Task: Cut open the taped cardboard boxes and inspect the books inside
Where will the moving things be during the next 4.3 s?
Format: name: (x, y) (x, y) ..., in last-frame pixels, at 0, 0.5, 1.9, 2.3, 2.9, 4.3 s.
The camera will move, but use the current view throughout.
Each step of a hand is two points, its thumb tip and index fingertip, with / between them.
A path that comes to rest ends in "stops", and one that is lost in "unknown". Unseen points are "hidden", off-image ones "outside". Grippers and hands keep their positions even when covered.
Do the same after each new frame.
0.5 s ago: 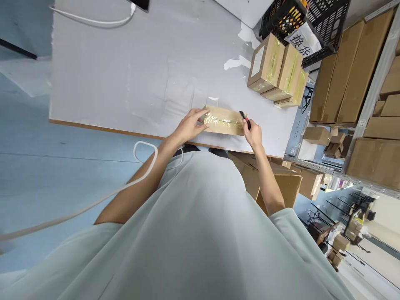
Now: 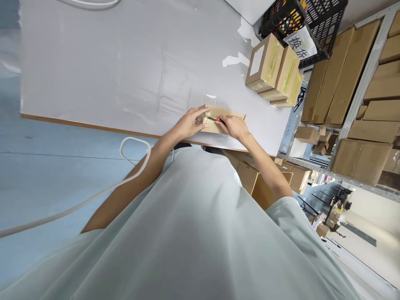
small taped cardboard box: (224, 122) (225, 122) (221, 119) (236, 120) (236, 111) (212, 126)
red and black utility knife: (220, 121) (228, 122) (238, 136) (240, 131) (246, 121) hidden
left hand: (207, 126)/(210, 110) (206, 126)/(207, 110) (189, 116)/(183, 102) (215, 123)/(212, 107) (220, 110)/(220, 91) (226, 129)/(229, 120)
right hand: (215, 121)/(219, 122) (221, 119)/(220, 121) (237, 123)/(230, 125) unknown

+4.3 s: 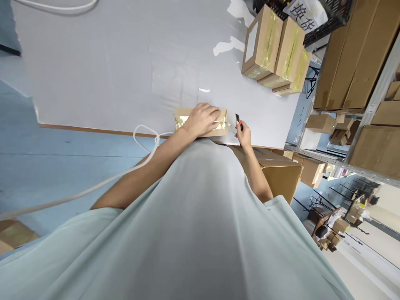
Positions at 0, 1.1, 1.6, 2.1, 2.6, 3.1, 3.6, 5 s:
small taped cardboard box: (201, 122) (201, 127) (201, 127) (238, 120) (232, 115) (235, 114) (235, 115) (236, 118)
red and black utility knife: hidden (241, 127) (245, 126) (255, 130) (246, 129) (233, 126) (227, 126) (228, 134)
left hand: (221, 123)/(224, 114) (221, 127)/(223, 117) (219, 127)/(223, 117) (225, 123)/(224, 103) (217, 118)/(217, 105) (221, 110)/(219, 108) (220, 110)/(219, 107) (220, 111)/(219, 111)

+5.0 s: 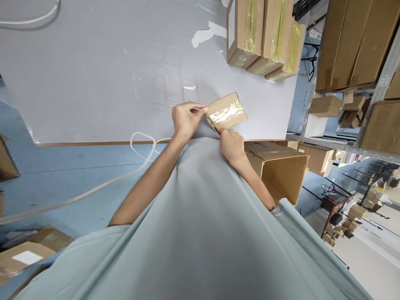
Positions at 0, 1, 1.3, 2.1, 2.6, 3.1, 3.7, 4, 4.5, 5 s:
red and black utility knife: (219, 132) (243, 124) (247, 125) (245, 120) (246, 121) (247, 125) (247, 129) (249, 132) (245, 123) (245, 122)
left hand: (207, 108)/(206, 107) (213, 115)/(205, 91) (238, 123)/(238, 103) (243, 125)/(244, 111) (249, 126)/(246, 111) (250, 129)/(250, 112) (248, 131)/(248, 115) (244, 131)/(245, 116) stops
right hand: (223, 138)/(220, 136) (240, 123)/(238, 116) (245, 124)/(242, 118) (246, 121)/(242, 119) (246, 121)/(244, 121) (248, 128)/(245, 128) (248, 131)/(244, 131) (248, 132)/(244, 129) (247, 125)/(244, 121) (247, 126)/(243, 122)

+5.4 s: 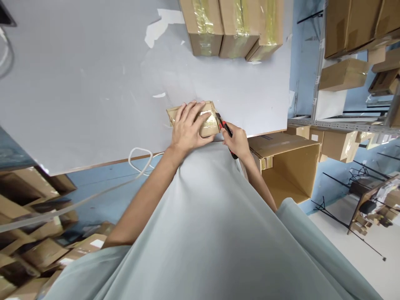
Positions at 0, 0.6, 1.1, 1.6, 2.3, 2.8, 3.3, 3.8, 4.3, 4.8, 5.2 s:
small taped cardboard box: (193, 119) (173, 125) (184, 118) (182, 117) (186, 117) (179, 118) (183, 114) (197, 114) (203, 120) stops
red and black utility knife: (226, 132) (213, 128) (187, 120) (182, 119) (231, 110) (229, 119) (224, 128) (221, 118) (222, 126) stops
left hand: (215, 136)/(212, 114) (154, 140)/(144, 127) (172, 132)/(155, 111) (170, 130)/(158, 111) (167, 128)/(157, 113) (160, 127)/(146, 115) (163, 123)/(153, 111) (181, 129)/(174, 112) (185, 128)/(183, 107) (183, 127)/(183, 105) (189, 123)/(184, 99)
right hand: (222, 128)/(218, 128) (202, 122)/(206, 122) (183, 121)/(185, 117) (167, 124)/(170, 119) (219, 111)/(216, 113) (215, 109)/(218, 115) (212, 117)/(218, 123) (212, 120)/(217, 116) (213, 127)/(221, 119) (213, 129)/(221, 119) (210, 127)/(220, 117)

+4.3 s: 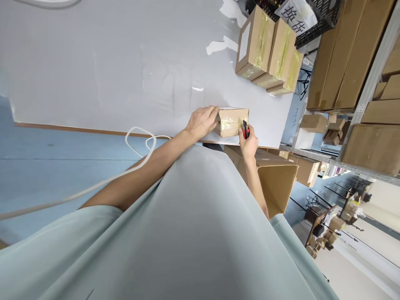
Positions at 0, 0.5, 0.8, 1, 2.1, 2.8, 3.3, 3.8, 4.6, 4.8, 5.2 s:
red and black utility knife: (246, 130) (246, 131) (244, 130) (245, 130) (221, 130) (223, 132) (222, 132) (221, 133) (251, 144) (252, 138) (250, 137)
left hand: (216, 123)/(220, 107) (214, 122)/(220, 106) (219, 121)/(222, 102) (219, 123)/(221, 102) (214, 127)/(217, 109) (222, 117)/(224, 115) (224, 117)/(225, 117) (224, 117)/(226, 119) (238, 129)/(243, 126) (240, 143)/(249, 133) (241, 143)/(249, 134)
right hand: (240, 129)/(245, 125) (240, 130)/(246, 125) (239, 128)/(245, 124) (239, 127)/(244, 123) (217, 127)/(215, 127) (224, 134)/(222, 133) unknown

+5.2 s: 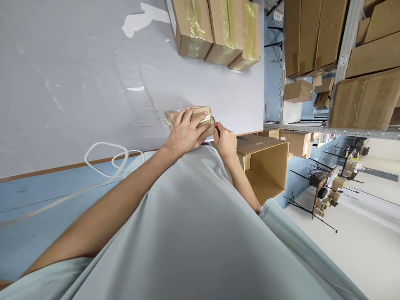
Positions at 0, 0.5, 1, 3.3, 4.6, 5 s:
small taped cardboard box: (190, 123) (189, 126) (191, 126) (192, 124) (168, 123) (170, 107)
red and black utility knife: (217, 130) (214, 130) (215, 131) (217, 128) (226, 117) (226, 117)
left hand: (209, 139)/(216, 127) (207, 139)/(213, 132) (204, 140)/(210, 136) (203, 143)/(209, 139) (171, 142)/(172, 129) (144, 119)/(141, 110)
right hand: (216, 129)/(214, 126) (217, 134)/(213, 134) (218, 138)/(214, 138) (218, 135)/(215, 135) (199, 115)/(196, 118) (198, 111)/(198, 107)

